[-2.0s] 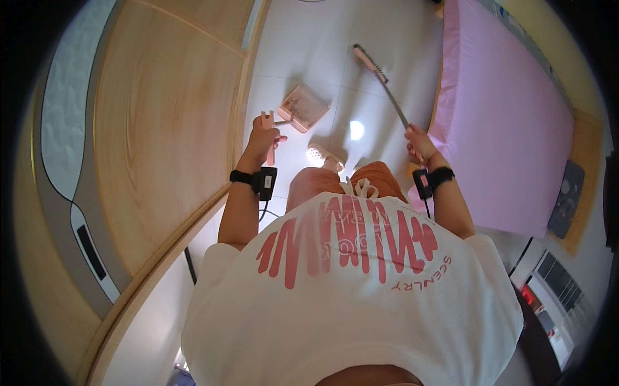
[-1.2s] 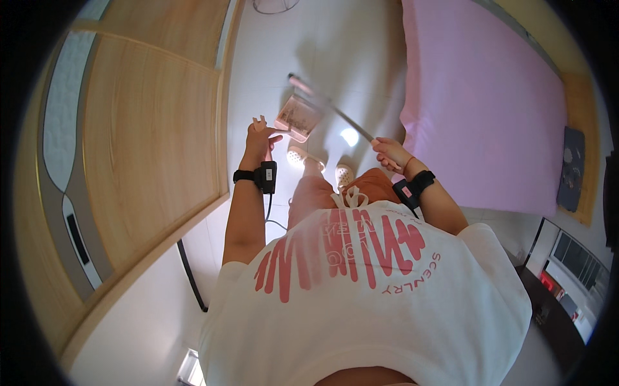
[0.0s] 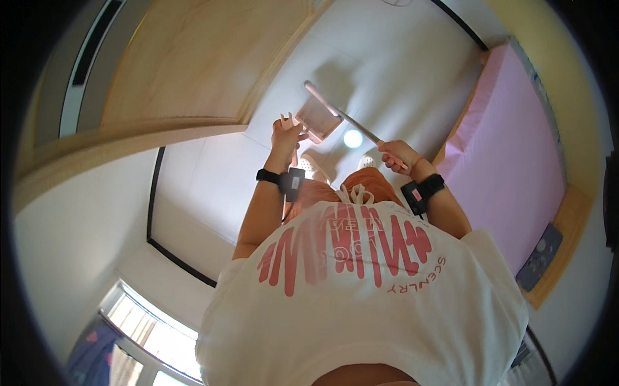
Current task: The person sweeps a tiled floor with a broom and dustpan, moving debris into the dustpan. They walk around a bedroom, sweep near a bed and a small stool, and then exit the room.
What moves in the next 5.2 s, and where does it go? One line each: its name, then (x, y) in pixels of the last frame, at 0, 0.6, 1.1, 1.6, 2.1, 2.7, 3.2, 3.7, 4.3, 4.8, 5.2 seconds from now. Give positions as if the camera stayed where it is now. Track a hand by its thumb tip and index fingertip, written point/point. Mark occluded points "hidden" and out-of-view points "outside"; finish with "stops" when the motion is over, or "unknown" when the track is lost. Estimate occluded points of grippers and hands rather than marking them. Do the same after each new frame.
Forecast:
pink broom with metal handle: (346, 118) (327, 78) (302, 147) (362, 111) (322, 179) (380, 155) (311, 185) (363, 201) (324, 184) (300, 156) (314, 151)
pink long-handled dustpan: (317, 119) (264, 150) (259, 157) (274, 159) (278, 166) (283, 167) (279, 176) (287, 178) (273, 182) (268, 176) (251, 174)
left hand: (302, 125)/(290, 121) (252, 167)/(244, 166) (231, 161)/(227, 163) (235, 170)/(229, 168) (237, 163)/(232, 163) (234, 173)/(232, 173) (258, 174)/(253, 171) (256, 176)/(254, 174) (264, 181)/(256, 174) (254, 176)/(247, 173) (231, 175)/(225, 174)
right hand: (380, 147)/(380, 151) (349, 110)/(347, 100) (357, 162)/(357, 151) (374, 150)/(376, 146) (368, 212)/(366, 200) (375, 180)/(375, 181) (336, 223)/(337, 225) (359, 232)/(358, 237) (335, 224)/(337, 227) (339, 194)/(340, 197) (322, 166)/(328, 169)

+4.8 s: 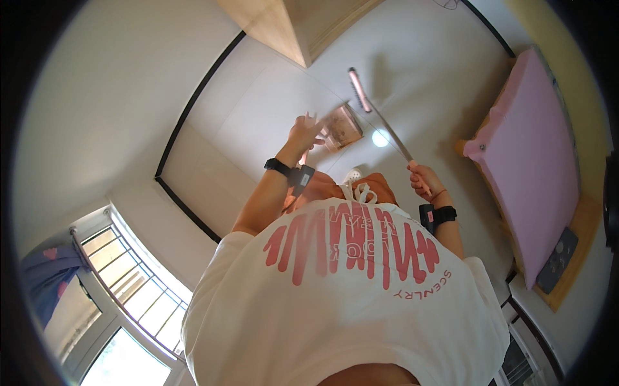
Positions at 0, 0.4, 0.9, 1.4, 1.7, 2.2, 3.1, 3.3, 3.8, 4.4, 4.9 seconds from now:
pink broom with metal handle: (377, 114) (387, 114) (301, 106) (297, 37) (295, 40) (268, 41) (236, 72) (220, 107) (184, 109) (186, 159) (154, 146)
pink long-handled dustpan: (339, 127) (317, 121) (269, 111) (255, 96) (257, 90) (254, 84) (206, 126) (202, 135) (189, 179) (190, 192) (194, 194)
left hand: (324, 123)/(311, 120) (294, 116)/(283, 116) (255, 109)/(248, 114) (234, 114)/(232, 121) (242, 106)/(238, 117) (237, 101)/(235, 112) (196, 136)/(200, 146) (192, 147)/(197, 154) (186, 189)/(194, 193) (190, 202)/(198, 204) (209, 212)/(219, 213)
right hand: (412, 165)/(412, 168) (393, 133)/(398, 137) (349, 118)/(353, 122) (321, 50)/(327, 50) (318, 57)/(324, 56) (311, 32)/(318, 28) (269, 66)/(275, 65) (255, 74)/(259, 71) (209, 93)/(212, 88) (190, 105)/(191, 100) (170, 128)/(170, 126)

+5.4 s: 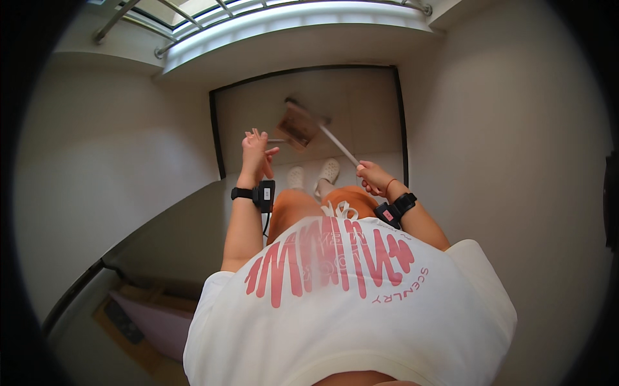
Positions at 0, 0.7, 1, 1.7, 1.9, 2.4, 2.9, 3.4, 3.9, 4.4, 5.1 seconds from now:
pink broom with metal handle: (327, 132) (345, 73) (317, 72) (289, 77) (275, 78) (298, 97) (338, 75) (322, 97) (379, 77) (342, 70) (298, 55)
pink long-handled dustpan: (298, 126) (279, 99) (275, 95) (260, 103) (257, 103) (264, 101) (279, 97) (287, 99) (295, 88) (295, 93) (276, 90)
left hand: (262, 135)/(254, 136) (244, 111)/(239, 121) (246, 105)/(243, 115) (246, 110)/(242, 124) (246, 110)/(242, 125) (252, 106)/(243, 119) (266, 102)/(254, 107) (267, 90)/(256, 96) (262, 97)/(254, 101) (259, 96)/(251, 104) (253, 107)/(244, 119)
right hand: (357, 172)/(358, 162) (350, 88)/(354, 90) (332, 93)/(331, 94) (327, 83)/(324, 86) (302, 86)/(299, 88) (351, 101)/(345, 100) (360, 98)/(359, 97) (375, 115)/(372, 115) (385, 101)/(387, 105) (363, 95)/(367, 97) (336, 65)/(340, 68)

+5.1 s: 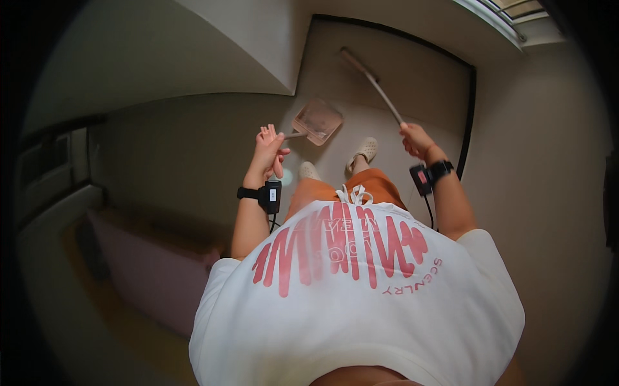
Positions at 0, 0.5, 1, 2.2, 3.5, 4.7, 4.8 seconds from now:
pink broom with metal handle: (375, 85) (372, 89) (383, 123) (395, 158) (347, 167) (384, 187) (388, 190)
pink long-handled dustpan: (317, 122) (310, 122) (315, 124) (322, 131) (315, 141) (335, 157) (336, 158)
left hand: (282, 133)/(272, 131) (285, 129)/(275, 128) (291, 126)/(282, 122) (287, 125)/(280, 122) (298, 124)/(294, 121) (314, 140)/(313, 130) (315, 141)/(313, 131)
right hand: (400, 127)/(401, 132) (393, 139)/(394, 143) (411, 190)/(415, 179) (394, 202)/(393, 203) (370, 222)/(375, 210) (362, 229)/(367, 224) (366, 229)/(368, 225)

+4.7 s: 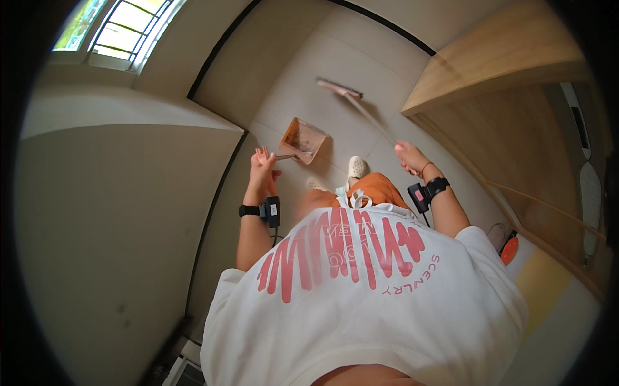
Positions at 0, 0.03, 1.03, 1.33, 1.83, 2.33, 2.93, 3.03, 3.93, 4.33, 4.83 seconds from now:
pink broom with metal handle: (360, 107) (364, 105) (364, 129) (398, 104) (363, 110) (332, 151) (317, 127) (307, 130) (358, 146) (321, 181) (378, 183)
pink long-handled dustpan: (303, 142) (304, 141) (321, 133) (323, 136) (311, 150) (301, 154) (270, 168) (268, 163) (286, 168) (287, 165) (300, 173)
left hand: (274, 154)/(267, 152) (274, 154)/(267, 152) (296, 138)/(288, 138) (293, 151)/(285, 149) (287, 156)/(277, 155) (291, 156)/(284, 154) (249, 167)/(246, 167) (248, 163)/(244, 164) (262, 166)/(258, 165) (271, 161)/(268, 159) (287, 167)/(282, 160)
right hand: (396, 150)/(396, 144) (398, 145)/(398, 142) (407, 171)/(404, 164) (405, 145)/(404, 137) (388, 159)/(386, 146) (377, 189)/(378, 177) (335, 158)/(336, 150) (332, 165)/(332, 160) (365, 181)/(367, 180) (354, 223)/(360, 210) (373, 216)/(375, 213)

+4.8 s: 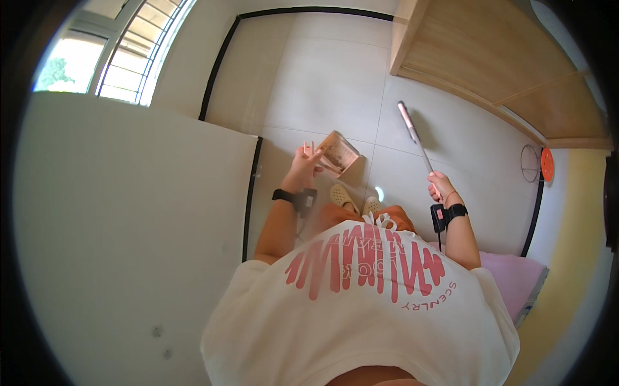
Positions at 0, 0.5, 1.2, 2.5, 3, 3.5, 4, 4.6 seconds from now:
pink broom with metal handle: (418, 141) (385, 172) (435, 179) (419, 241) (356, 235) (394, 198) (351, 206) (366, 175)
pink long-handled dustpan: (336, 154) (357, 160) (349, 185) (339, 220) (330, 217) (313, 222) (312, 232) (301, 220)
left hand: (320, 150)/(311, 149) (339, 151)/(331, 152) (318, 188)/(313, 188) (320, 213)/(313, 204) (317, 212)/(310, 203) (288, 235)/(281, 229) (284, 237)/(274, 235) (277, 231)/(266, 230)
right hand: (428, 178)/(429, 175) (412, 209)/(411, 203) (429, 196)/(429, 198) (414, 262)/(413, 264) (376, 275)/(375, 272) (396, 221)/(398, 220) (378, 240)/(379, 241) (408, 207)/(405, 205)

